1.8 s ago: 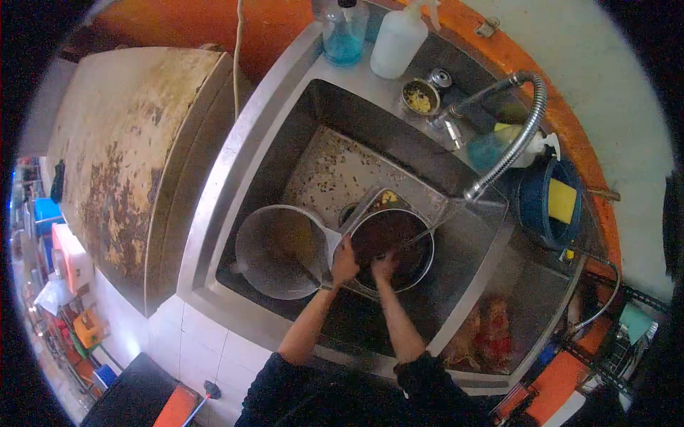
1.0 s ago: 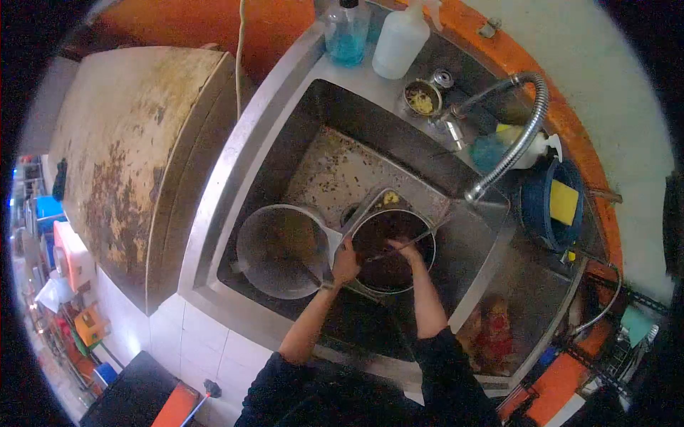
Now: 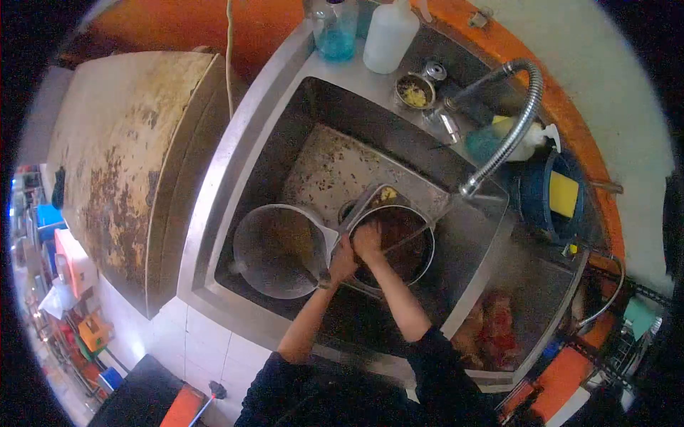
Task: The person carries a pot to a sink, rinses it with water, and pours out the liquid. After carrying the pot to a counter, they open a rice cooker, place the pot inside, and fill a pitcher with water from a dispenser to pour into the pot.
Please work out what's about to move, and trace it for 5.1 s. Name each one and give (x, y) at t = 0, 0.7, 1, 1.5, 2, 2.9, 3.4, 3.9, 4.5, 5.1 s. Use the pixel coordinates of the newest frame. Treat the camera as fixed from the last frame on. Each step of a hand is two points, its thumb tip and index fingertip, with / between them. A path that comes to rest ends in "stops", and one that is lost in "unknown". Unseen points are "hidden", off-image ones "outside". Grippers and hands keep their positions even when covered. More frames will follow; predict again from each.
right hand: (357, 231)/(362, 230) (377, 224)/(379, 209) (379, 247)/(392, 226) (374, 231)/(374, 225) (381, 247)/(403, 232) (379, 251)/(386, 242) (382, 228)/(385, 217) (377, 249)/(374, 242) (361, 231)/(370, 227) (378, 237)/(375, 226)

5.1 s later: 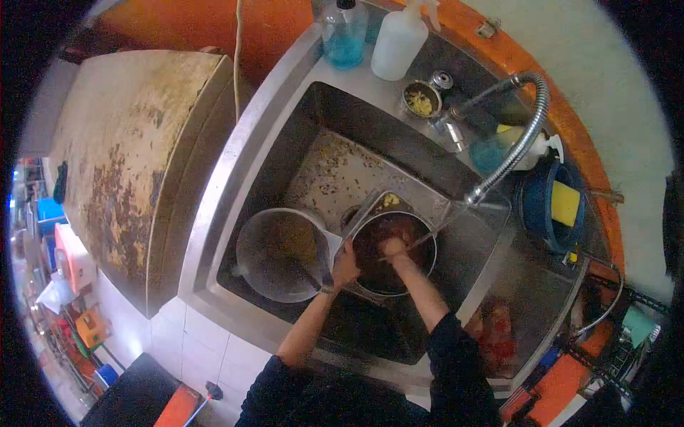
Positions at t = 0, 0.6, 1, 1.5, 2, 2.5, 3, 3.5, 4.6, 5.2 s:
right hand: (380, 242)/(377, 231) (371, 247)/(380, 237) (385, 233)/(391, 227) (381, 259)/(378, 254) (383, 230)/(389, 228) (370, 245)/(373, 230) (381, 241)/(377, 231) (381, 251)/(397, 234) (369, 244)/(385, 241) (392, 242)/(398, 236)

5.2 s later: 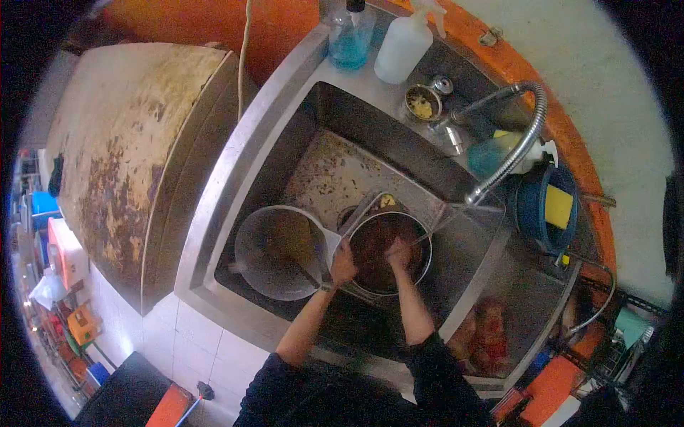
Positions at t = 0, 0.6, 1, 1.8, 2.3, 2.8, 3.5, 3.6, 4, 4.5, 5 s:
right hand: (388, 242)/(394, 237) (365, 242)/(370, 237) (387, 251)/(399, 236) (387, 241)/(392, 223) (359, 246)/(378, 241) (387, 229)/(400, 218) (367, 232)/(373, 228) (376, 232)/(383, 225) (387, 252)/(393, 246) (377, 237)/(379, 233) (374, 257)/(380, 249)

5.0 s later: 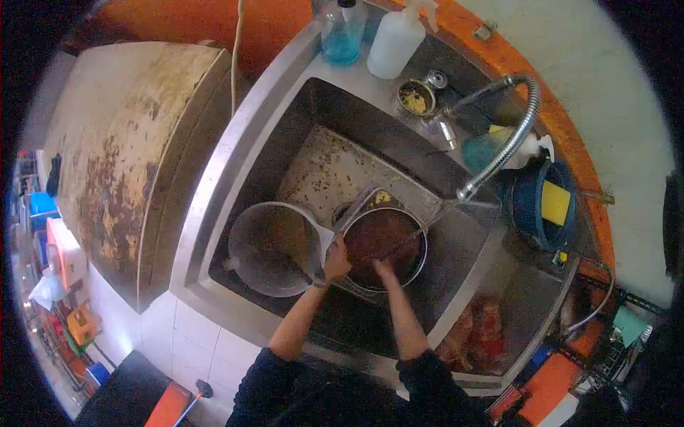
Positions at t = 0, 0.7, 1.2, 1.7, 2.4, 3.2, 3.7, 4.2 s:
right hand: (369, 253)/(375, 245) (373, 231)/(372, 229) (374, 235)/(390, 221) (367, 253)/(373, 247) (395, 231)/(396, 228) (552, 266)/(566, 256) (538, 249)/(555, 245) (449, 182)/(450, 160)

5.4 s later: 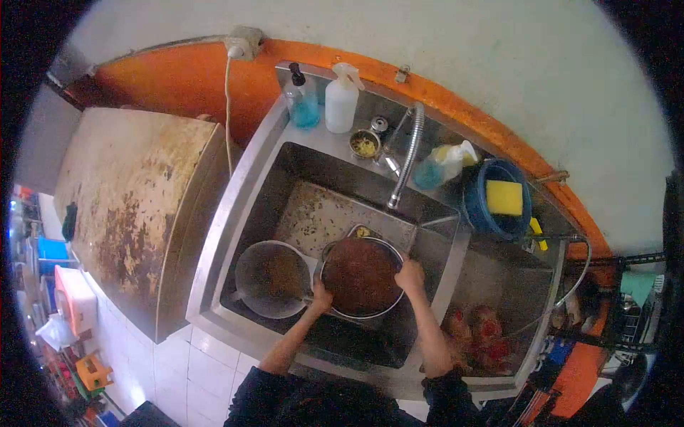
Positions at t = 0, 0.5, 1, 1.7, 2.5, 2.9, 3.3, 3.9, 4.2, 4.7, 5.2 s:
metal rice cooker pot: (362, 278) (363, 278) (368, 277) (371, 277) (377, 276) (380, 276) stops
left hand: (334, 282)/(326, 268) (334, 292)/(315, 274) (336, 293)/(321, 274) (336, 289)/(320, 270) (339, 289)/(331, 264) (340, 287)/(337, 261) (343, 286)/(338, 269) (346, 285)/(341, 275) (344, 286)/(341, 275) (342, 284)/(339, 277) (344, 287)/(341, 282)
right hand: (400, 271)/(405, 253) (409, 267)/(410, 251) (413, 261)/(412, 245) (415, 260)/(414, 246) (421, 258)/(420, 247) (424, 256)/(423, 247) stops

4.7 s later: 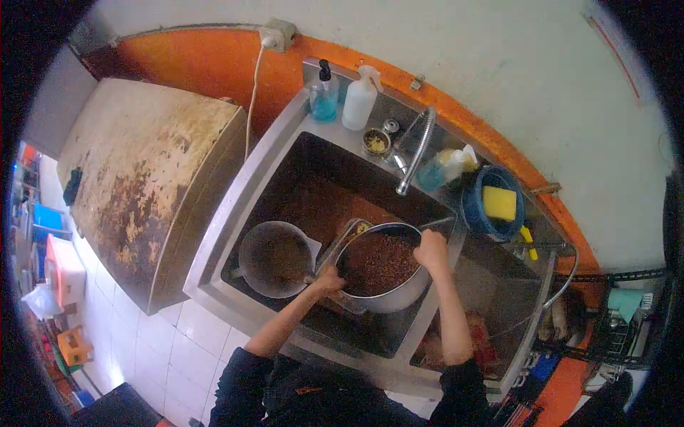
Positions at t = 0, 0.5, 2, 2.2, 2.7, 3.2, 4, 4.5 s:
metal rice cooker pot: (382, 266) (381, 267) (380, 291) (347, 324) (135, 381) (88, 342) (47, 286) (33, 247)
left hand: (340, 274)/(337, 267) (342, 275)/(340, 271) (332, 302)/(324, 282) (280, 335)/(272, 317) (125, 392)/(117, 385) (91, 365)/(87, 360) (46, 305)/(45, 302) (32, 261)/(32, 260)
right hand: (420, 246)/(425, 240) (420, 245)/(425, 240) (428, 296)/(433, 274) (409, 330)/(417, 301) (161, 378)/(151, 364) (89, 321)/(85, 312) (48, 269)/(48, 261) (35, 231)/(35, 227)

